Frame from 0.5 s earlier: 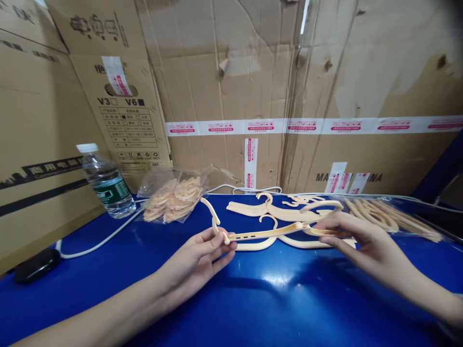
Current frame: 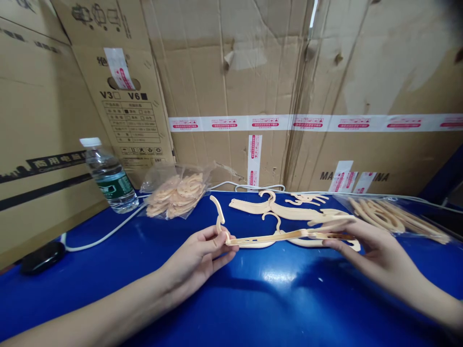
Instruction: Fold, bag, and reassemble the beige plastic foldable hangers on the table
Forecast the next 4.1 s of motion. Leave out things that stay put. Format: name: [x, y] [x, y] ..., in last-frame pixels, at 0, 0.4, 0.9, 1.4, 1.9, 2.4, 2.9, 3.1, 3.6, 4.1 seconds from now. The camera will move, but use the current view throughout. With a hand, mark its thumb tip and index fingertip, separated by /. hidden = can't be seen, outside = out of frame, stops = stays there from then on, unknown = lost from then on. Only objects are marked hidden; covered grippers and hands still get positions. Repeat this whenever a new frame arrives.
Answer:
beige foldable hanger: [302, 233] [294, 245] [291, 243] [290, 231] [297, 207] [280, 243] [282, 238] stops
beige hanger end piece: [221, 220] [212, 221] [209, 220] [198, 224] [216, 209] [206, 259] [213, 245] [214, 242] stops
left hand: [235, 232]/[226, 238] [231, 233]/[217, 240] [229, 235]/[216, 242] [226, 231]/[215, 231] [268, 320]/[274, 319] [264, 345]/[275, 291] [256, 325]/[267, 279] [255, 321]/[265, 276] [255, 318]/[265, 273] [243, 289]/[257, 254]
right hand: [327, 239]/[321, 238] [323, 251]/[321, 254] [328, 258]/[316, 255] [324, 260]/[314, 254] [321, 237]/[319, 237] [317, 255]/[316, 261] [337, 232]/[332, 229] [345, 244]/[334, 230] [340, 245]/[334, 240] [343, 248]/[334, 238]

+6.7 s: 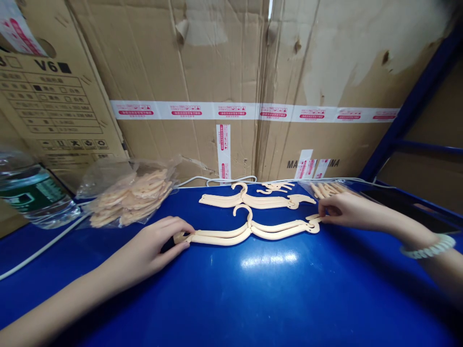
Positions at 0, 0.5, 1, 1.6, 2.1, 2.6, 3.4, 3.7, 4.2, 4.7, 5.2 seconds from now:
beige foldable hanger: hidden hidden hidden hidden hidden [243, 196] [243, 196] [243, 196] [259, 185] [270, 217] [264, 236]
beige hanger end piece: hidden hidden hidden hidden hidden [276, 186] [222, 248] [203, 235] [164, 227] [170, 230] [166, 237]
left hand: [189, 240]/[195, 236] [191, 244]/[202, 235] [211, 296]/[232, 296] [217, 295]/[230, 303] [220, 289]/[229, 302] [219, 293]/[232, 301] [230, 272]/[219, 281] [217, 253]/[209, 260] [192, 228]/[191, 231] [194, 238]/[186, 241] [198, 245]/[182, 246]
right hand: [317, 219]/[323, 221] [318, 210]/[316, 206] [314, 211]/[312, 213] [293, 199]/[289, 200] [278, 185]/[280, 184] [275, 183]/[278, 183] [259, 208]/[254, 210] [267, 206]/[266, 207] [284, 202]/[279, 199] [294, 220]/[285, 217] [301, 228]/[286, 229]

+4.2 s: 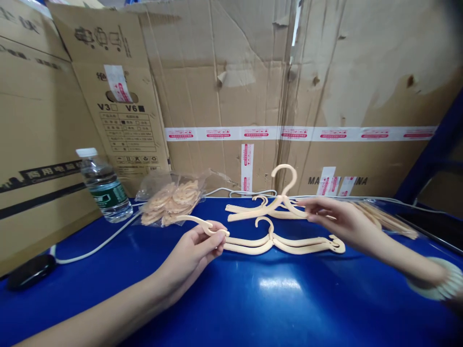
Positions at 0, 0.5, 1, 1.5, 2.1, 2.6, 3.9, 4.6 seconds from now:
beige foldable hanger: [281, 199] [292, 228] [287, 245] [281, 234] [276, 223] [275, 247] [275, 242] [275, 241]
beige hanger end piece: [206, 227] [210, 231] [206, 237] [199, 235] [207, 253] [202, 251] [208, 246] [207, 246]
left hand: [229, 230]/[225, 233] [229, 238]/[221, 241] [232, 244]/[218, 245] [228, 242]/[214, 241] [259, 323]/[281, 321] [251, 325]/[271, 291] [244, 303]/[255, 275] [244, 302]/[254, 273]
right hand: [305, 216]/[300, 213] [316, 234]/[307, 230] [322, 241]/[308, 240] [313, 247]/[302, 244] [306, 242]/[303, 244] [311, 259]/[309, 265] [346, 233]/[345, 231] [344, 230]/[342, 232]

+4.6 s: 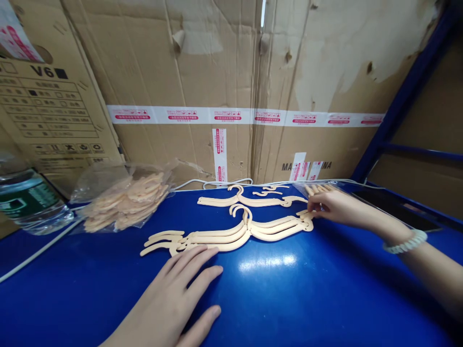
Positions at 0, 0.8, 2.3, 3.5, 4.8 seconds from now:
left hand: [213, 306]/[224, 271] [211, 305]/[224, 272] [202, 296]/[219, 296] [189, 278]/[197, 303] [186, 292]/[190, 317]
right hand: [312, 212]/[310, 214] [314, 216]/[308, 215] [307, 195]/[310, 200] [300, 200]/[302, 206] [251, 189]/[253, 188]

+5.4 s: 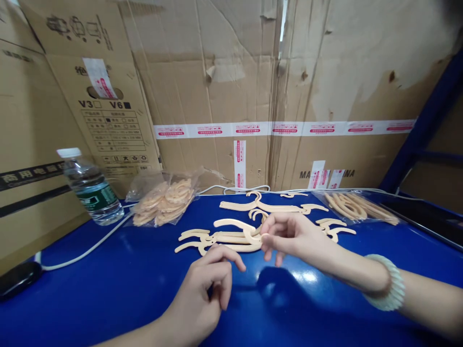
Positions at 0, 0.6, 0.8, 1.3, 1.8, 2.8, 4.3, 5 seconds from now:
beige foldable hanger: [258, 203] [258, 203] [258, 203] [257, 203] [262, 192] [285, 230] [284, 222] [282, 231]
beige hanger end piece: [247, 232] [223, 249] [224, 245] [212, 240] [200, 228] [204, 225] [200, 224] [206, 227]
left hand: [216, 295]/[218, 307] [229, 268]/[228, 253] [237, 258]/[235, 255] [231, 241]/[225, 249] [223, 230]/[215, 237] [219, 234]/[215, 237] [216, 230]/[214, 232] [224, 232]/[220, 238]
right hand: [256, 244]/[263, 238] [229, 263]/[239, 252] [231, 257]/[241, 248] [266, 209]/[267, 209] [282, 206]/[286, 208] [305, 233]/[302, 229] [303, 232]/[305, 232] [303, 238]/[301, 232]

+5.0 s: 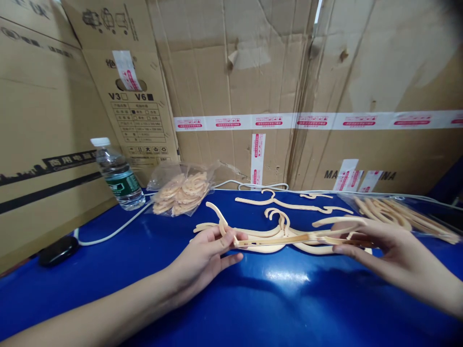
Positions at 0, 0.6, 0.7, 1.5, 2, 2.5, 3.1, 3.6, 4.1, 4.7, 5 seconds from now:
beige foldable hanger: [284, 234] [284, 234] [284, 234] [284, 234] [284, 234] [282, 222] stops
beige foldable hanger: [281, 227] [281, 227] [281, 227] [281, 227] [281, 227] [281, 217] stops
beige foldable hanger: [287, 243] [287, 243] [287, 243] [287, 243] [287, 243] [284, 226] stops
beige foldable hanger: [310, 236] [311, 238] [305, 243] [309, 203] [287, 246] [286, 229] [290, 229] stops
beige hanger end piece: [222, 223] [223, 224] [219, 226] [218, 218] [210, 259] [221, 231] [221, 236] [216, 239] [216, 239] hidden hidden
beige hanger end piece: [313, 196] [313, 196] [313, 196] [313, 196] [313, 196] [313, 196] [313, 196] [310, 192] [304, 188] [244, 245] [227, 231]
left hand: [241, 230]/[237, 235] [241, 232]/[239, 237] [243, 233]/[235, 239] [248, 248]/[248, 253] [266, 339]/[273, 289] [265, 307]/[273, 262] [256, 289]/[271, 262] [255, 289]/[275, 276] [262, 260]/[272, 256] [265, 243]/[259, 252] [250, 229]/[243, 237]
right hand: [333, 247]/[329, 239] [334, 245]/[333, 242] [332, 250]/[333, 246] [331, 240]/[325, 236] [321, 259]/[320, 267] [313, 239]/[301, 220] [320, 243]/[301, 228] [303, 195]/[304, 191] [295, 189]/[295, 188] [265, 253]/[267, 249] [292, 201]/[288, 200]

